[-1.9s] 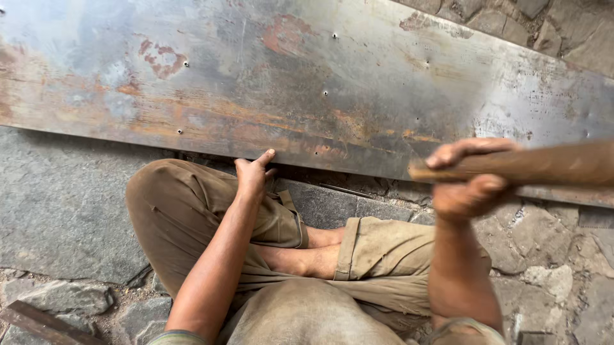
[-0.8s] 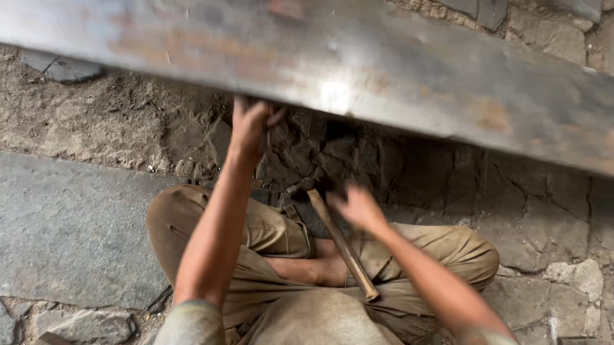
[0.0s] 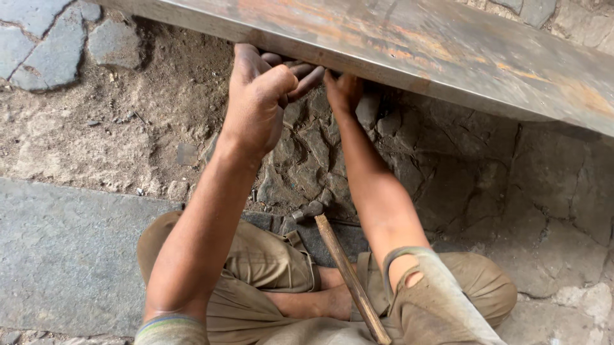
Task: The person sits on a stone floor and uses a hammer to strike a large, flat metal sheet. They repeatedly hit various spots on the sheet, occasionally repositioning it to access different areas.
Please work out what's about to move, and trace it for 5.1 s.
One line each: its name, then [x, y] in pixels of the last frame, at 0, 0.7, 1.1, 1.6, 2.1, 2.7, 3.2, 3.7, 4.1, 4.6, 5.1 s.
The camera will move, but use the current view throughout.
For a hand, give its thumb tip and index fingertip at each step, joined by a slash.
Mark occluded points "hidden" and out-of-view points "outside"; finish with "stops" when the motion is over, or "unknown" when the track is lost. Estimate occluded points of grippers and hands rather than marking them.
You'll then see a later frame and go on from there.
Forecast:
long rusty metal sheet: [403, 40] [352, 131] [342, 122] [333, 114] [361, 122] [361, 121] [356, 115] [370, 110] [422, 39] [430, 110] [430, 116]
wooden-handled ball-peen hammer: [347, 270] [364, 281] [584, 170] [415, 84] [368, 115] [371, 259] [349, 293] [352, 295] [352, 295] [352, 295] [377, 266]
left hand: [290, 77]/[270, 18] [274, 180]/[274, 180] [272, 183]/[271, 187] [271, 182]/[270, 187] [274, 169]/[273, 173] [210, 167]/[209, 181] [110, 161]/[120, 163] [53, 132]/[81, 116] [274, 60]/[243, 43] [271, 187]/[268, 184] [281, 185]/[279, 188]
right hand: [325, 70]/[346, 63] [344, 277]/[356, 252] [461, 168]/[469, 158] [387, 122]/[398, 120] [366, 123]/[383, 124] [367, 237]/[369, 250] [344, 218]/[345, 216] [382, 181]/[370, 181] [601, 97]/[576, 91] [432, 177]/[427, 179] [358, 249]/[370, 226]

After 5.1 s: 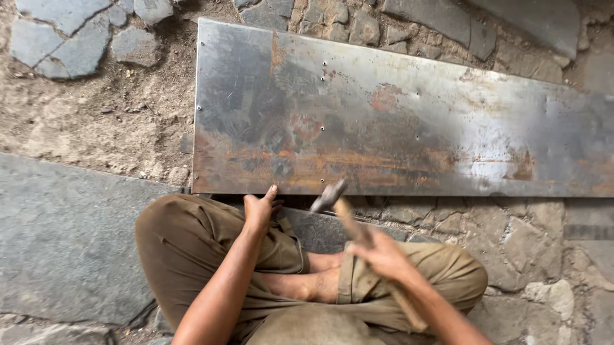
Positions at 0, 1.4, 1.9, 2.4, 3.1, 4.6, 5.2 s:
long rusty metal sheet: [408, 127] [401, 124] [401, 118] [400, 120] [402, 116] [397, 85] [398, 91]
wooden-handled ball-peen hammer: [366, 247] [357, 88] [374, 70] [368, 86] [361, 97] [357, 92] [350, 100]
left hand: [274, 187]/[271, 192] [275, 193]/[266, 198] [274, 186]/[264, 187] [271, 184]/[260, 187] [274, 179]/[254, 181] [272, 134]/[260, 136] [272, 138]/[260, 142]
right hand: [347, 243]/[358, 224] [361, 102]/[361, 113] [380, 102]/[373, 110] [366, 108]/[363, 116] [361, 115]/[358, 128] [361, 117]/[362, 122] [356, 121]/[360, 127]

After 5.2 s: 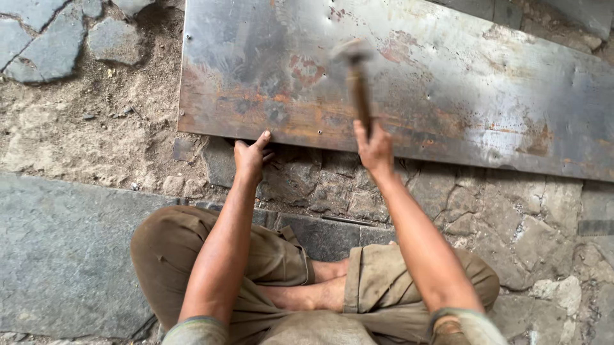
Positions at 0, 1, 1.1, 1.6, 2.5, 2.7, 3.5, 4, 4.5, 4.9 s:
long rusty metal sheet: [411, 80] [367, 64] [363, 66] [393, 92] [397, 90] [390, 92] [407, 93] [432, 85] [451, 94] [447, 91]
wooden-handled ball-peen hammer: [361, 103] [328, 228] [328, 228] [336, 247] [407, 155] [407, 166] [355, 254] [351, 268] [351, 268] [331, 259]
left hand: [266, 133]/[253, 135] [268, 115]/[253, 98] [268, 113]/[253, 95] [258, 133]/[246, 137] [257, 130]/[250, 132] [256, 126]/[245, 132] [200, 122]/[190, 126] [272, 121]/[244, 115] [309, 155]/[280, 149] [312, 150]/[286, 150]
right hand: [363, 120]/[366, 124] [313, 99]/[326, 93] [309, 113]/[321, 104] [320, 233]/[329, 221] [392, 181]/[392, 175] [375, 177]/[382, 172] [343, 237]/[348, 238] [441, 143]/[433, 144] [449, 146]/[443, 149] [336, 230]/[339, 231]

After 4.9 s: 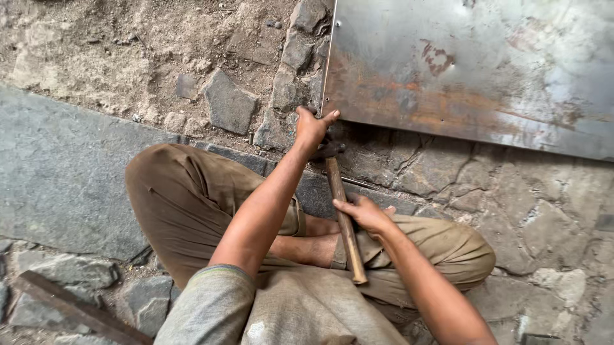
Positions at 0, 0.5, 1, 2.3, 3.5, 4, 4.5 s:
long rusty metal sheet: [494, 67] [501, 65] [499, 66] [508, 104] [515, 127] [504, 129] [500, 134]
wooden-handled ball-peen hammer: [342, 211] [469, 179] [387, 126] [379, 115] [399, 130] [383, 108] [393, 100]
left hand: [338, 114]/[312, 111] [342, 115]/[323, 117] [340, 113]/[329, 115] [339, 116]/[325, 124] [349, 157]/[333, 165] [343, 110]/[331, 130] [343, 109]/[331, 124]
right hand: [349, 197]/[352, 199] [447, 175]/[441, 155] [382, 150]/[387, 140] [384, 140]/[388, 139] [396, 137]/[394, 144] [385, 120]/[398, 119] [382, 120]/[390, 126]

